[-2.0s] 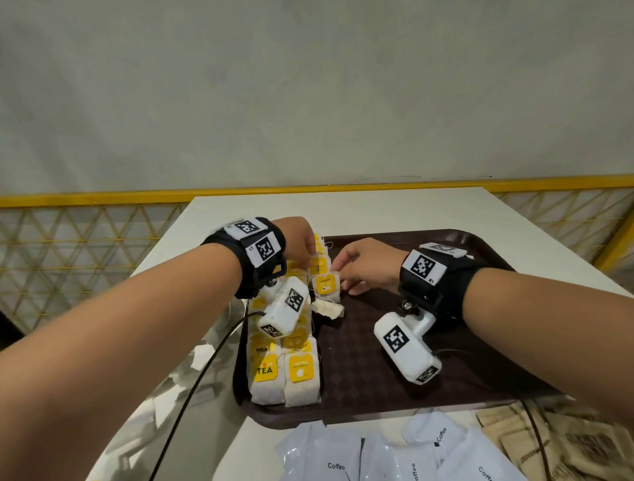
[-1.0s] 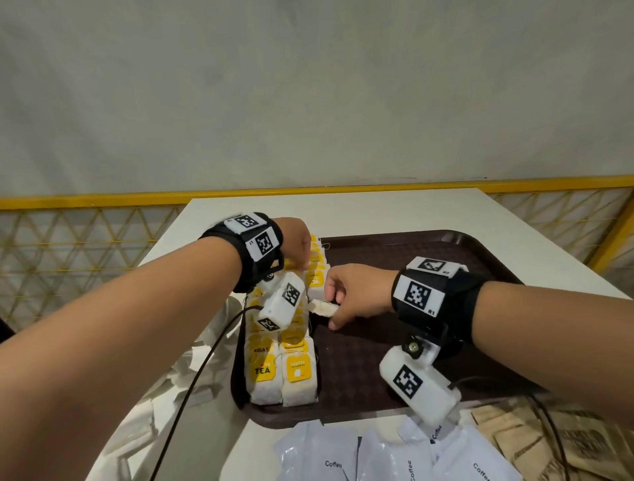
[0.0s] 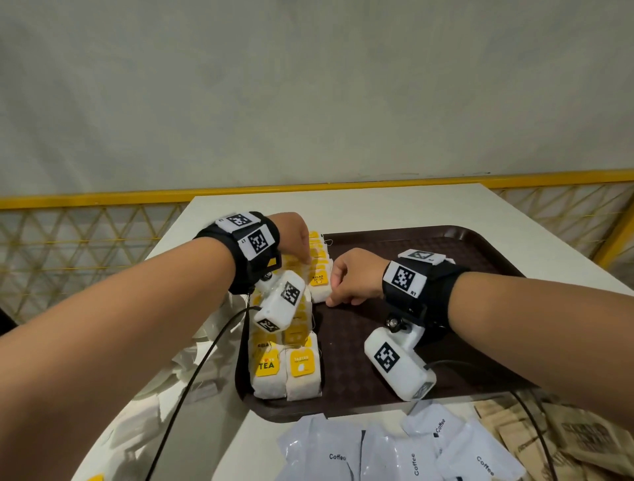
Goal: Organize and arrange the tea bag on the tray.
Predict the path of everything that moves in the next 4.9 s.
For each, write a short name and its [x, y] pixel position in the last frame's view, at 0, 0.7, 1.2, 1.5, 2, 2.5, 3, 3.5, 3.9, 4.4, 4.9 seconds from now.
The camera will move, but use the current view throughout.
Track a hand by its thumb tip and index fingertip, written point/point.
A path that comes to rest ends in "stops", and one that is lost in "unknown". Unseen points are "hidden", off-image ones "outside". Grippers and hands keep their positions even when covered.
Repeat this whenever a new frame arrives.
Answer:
left hand: [312, 258]/[303, 253] [308, 255]/[306, 253] [314, 259]/[302, 256] [309, 260]/[300, 258] [302, 248]/[294, 248] [288, 211]/[277, 228] [288, 212]/[279, 231] [197, 153]/[212, 164] outside outside outside
right hand: [324, 304]/[334, 291] [334, 271]/[323, 259] [334, 272]/[321, 259] [333, 274]/[329, 266] [327, 291]/[333, 291] [321, 254]/[319, 257] [325, 252]/[322, 251] [230, 316]/[217, 312] [187, 427]/[197, 397] [134, 471]/[124, 454] [170, 426]/[170, 414]

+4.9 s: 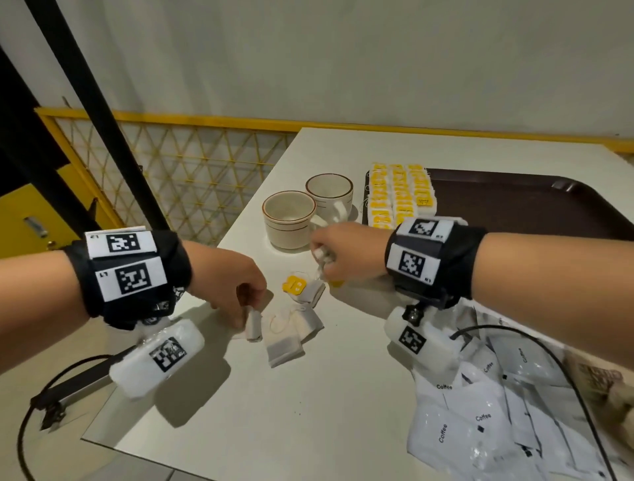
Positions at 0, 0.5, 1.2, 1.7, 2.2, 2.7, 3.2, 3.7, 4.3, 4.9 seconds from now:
small stack of yellow-tagged tea bags: [254, 323] [246, 314] [322, 267] [464, 208] [443, 239] [446, 237] [456, 245] [451, 252] [455, 232] [449, 256]
bunch of loose tea bags: [295, 320] [297, 320] [374, 226] [553, 250] [530, 262] [530, 278] [530, 291] [537, 276] [528, 281] [532, 293]
left hand: [245, 329]/[248, 313] [243, 320]/[238, 306] [324, 296]/[314, 274] [476, 218]/[472, 199] [464, 246]/[467, 238] [456, 237]/[463, 228] [476, 247]/[473, 217] [475, 239]/[490, 241] [457, 228]/[464, 242] [452, 241]/[456, 216]
right hand: [324, 262]/[319, 259] [289, 302]/[298, 283] [358, 221]/[366, 227] [522, 219]/[513, 213] [502, 242]/[497, 215] [499, 238]/[481, 233] [491, 243]/[479, 241] [513, 233]/[477, 238] [500, 239]/[474, 237] [485, 265]/[484, 260]

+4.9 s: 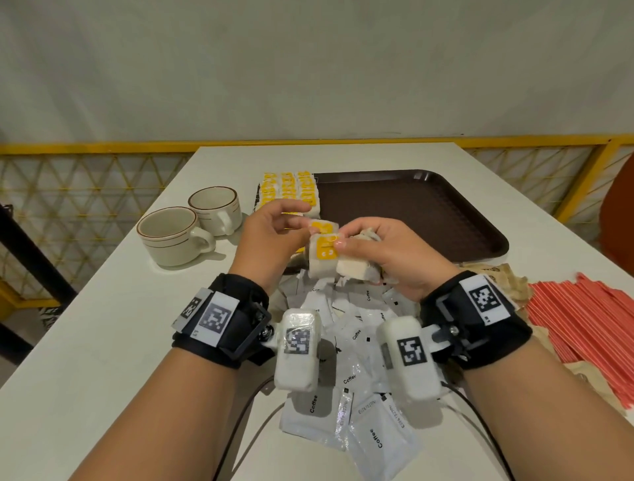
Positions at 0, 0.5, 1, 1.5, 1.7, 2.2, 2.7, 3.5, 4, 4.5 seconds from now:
small stack of yellow-tagged tea bags: [323, 246] [334, 240] [332, 256] [328, 253] [330, 255] [329, 237] [325, 242] stops
bunch of loose tea bags: [361, 260] [368, 249] [365, 247] [361, 244] [365, 245] [370, 232] [368, 233] [361, 236] [363, 231] [357, 236]
left hand: [314, 230]/[312, 208] [322, 217]/[324, 211] [338, 232]/[341, 244] [331, 213]/[341, 234] [331, 226]/[336, 237] [320, 222]/[330, 220] [318, 226]/[326, 227] [315, 231]/[329, 229] [311, 227]/[324, 227] [316, 225]/[328, 229]
right hand: [333, 245]/[335, 242] [340, 230]/[350, 231] [358, 220]/[348, 215] [347, 210]/[345, 212] [345, 215]/[338, 214] [340, 232]/[345, 222] [336, 236]/[342, 228] [330, 239]/[326, 215] [339, 230]/[326, 207] [320, 232]/[330, 233]

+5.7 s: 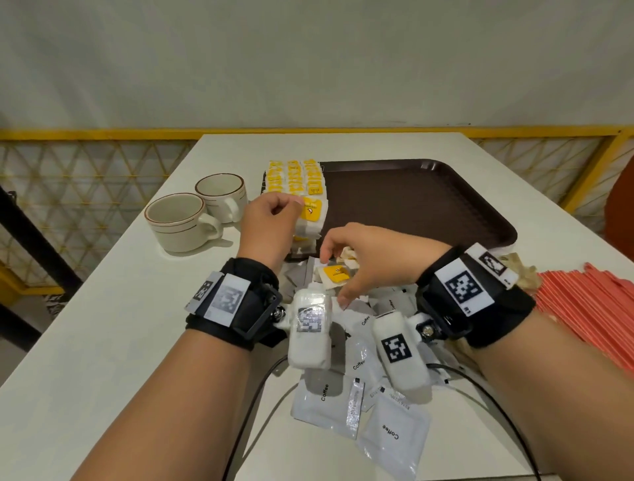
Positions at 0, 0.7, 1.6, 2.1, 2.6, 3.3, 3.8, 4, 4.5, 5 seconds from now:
small stack of yellow-tagged tea bags: [312, 215] [315, 218] [317, 209] [343, 233] [342, 229] [346, 255] [349, 246] [341, 241] [325, 228] [325, 224]
bunch of loose tea bags: [342, 267] [370, 243] [381, 219] [383, 222] [382, 221] [379, 225] [368, 223] [363, 226] [357, 220] [356, 237]
left hand: [295, 197]/[305, 199] [301, 201]/[309, 205] [315, 202]/[317, 185] [332, 210]/[344, 210] [330, 208]/[338, 207] [345, 229]/[359, 235] [390, 253]/[368, 240] [362, 232]/[357, 232] [333, 212]/[335, 213] [341, 216]/[345, 214]
right hand: [334, 301]/[320, 265] [342, 262]/[331, 242] [350, 218]/[352, 214] [348, 222]/[349, 218] [346, 222]/[352, 211] [380, 213]/[360, 200] [359, 211]/[355, 196] [362, 200]/[354, 199] [372, 187]/[365, 209] [353, 205]/[348, 211]

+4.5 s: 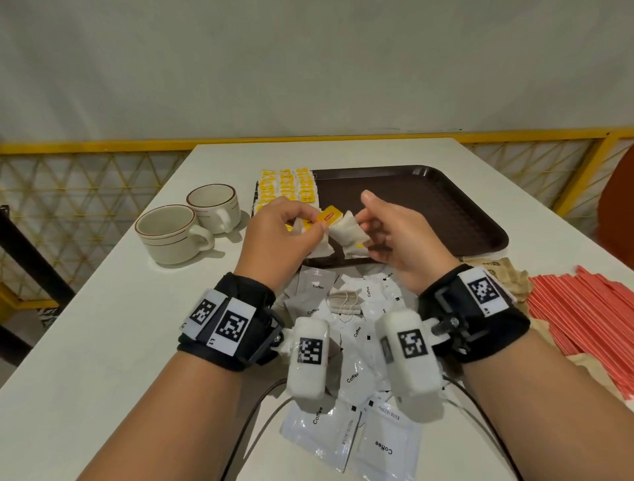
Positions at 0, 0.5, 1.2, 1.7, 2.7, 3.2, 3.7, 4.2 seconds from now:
small stack of yellow-tagged tea bags: [315, 238] [315, 233] [334, 236] [316, 225] [311, 225] [326, 232] [320, 226] [316, 203]
bunch of loose tea bags: [347, 229] [347, 245] hidden hidden hidden hidden hidden hidden
tea bag with yellow tag: [345, 301] [345, 301] [345, 301] [345, 301] [337, 255] [334, 243] [324, 231] [320, 207]
left hand: [323, 221]/[324, 222] [331, 225]/[335, 223] [322, 226]/[324, 219] [307, 219]/[306, 213] [299, 213]/[295, 209] [319, 226]/[319, 220] [315, 223]/[310, 212] [311, 199]/[304, 188]
right hand: [361, 195]/[355, 217] [343, 214]/[338, 220] [334, 225]/[339, 205] [341, 226]/[345, 219] [356, 238]/[339, 247] [329, 226]/[329, 210] [334, 194]/[331, 193] [351, 251]/[353, 235]

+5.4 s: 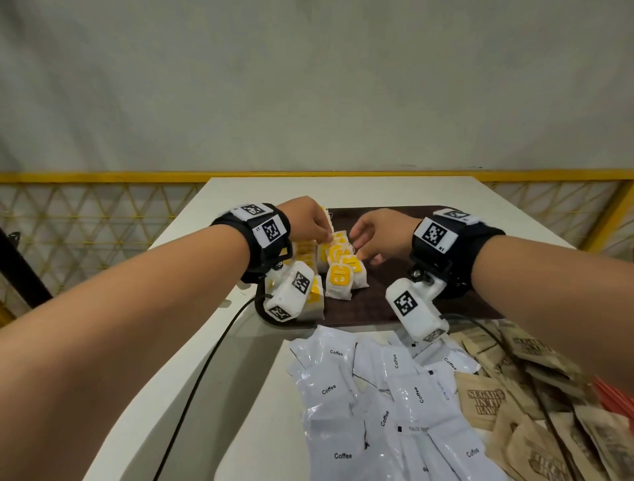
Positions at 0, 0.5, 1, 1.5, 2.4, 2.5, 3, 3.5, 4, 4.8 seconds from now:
small stack of yellow-tagged tea bags: [340, 262] [340, 265] [340, 269] [338, 269] [335, 276] [336, 277] [341, 282] [336, 280] stops
left hand: [332, 234]/[330, 237] [325, 230]/[310, 235] [320, 244]/[313, 242] [329, 242]/[312, 247] [329, 241]/[329, 243] [321, 248]/[329, 248] [342, 280]/[338, 274] [334, 276]/[334, 266] [321, 255]/[319, 253] [313, 237]/[312, 238]
right hand: [358, 260]/[351, 244] [340, 250]/[338, 245] [352, 261]/[349, 254] [344, 260]/[340, 249] [348, 271]/[348, 259] [347, 274]/[347, 262] [349, 266]/[349, 264] [354, 268]/[351, 263] [351, 288]/[344, 289] [356, 257]/[342, 253]

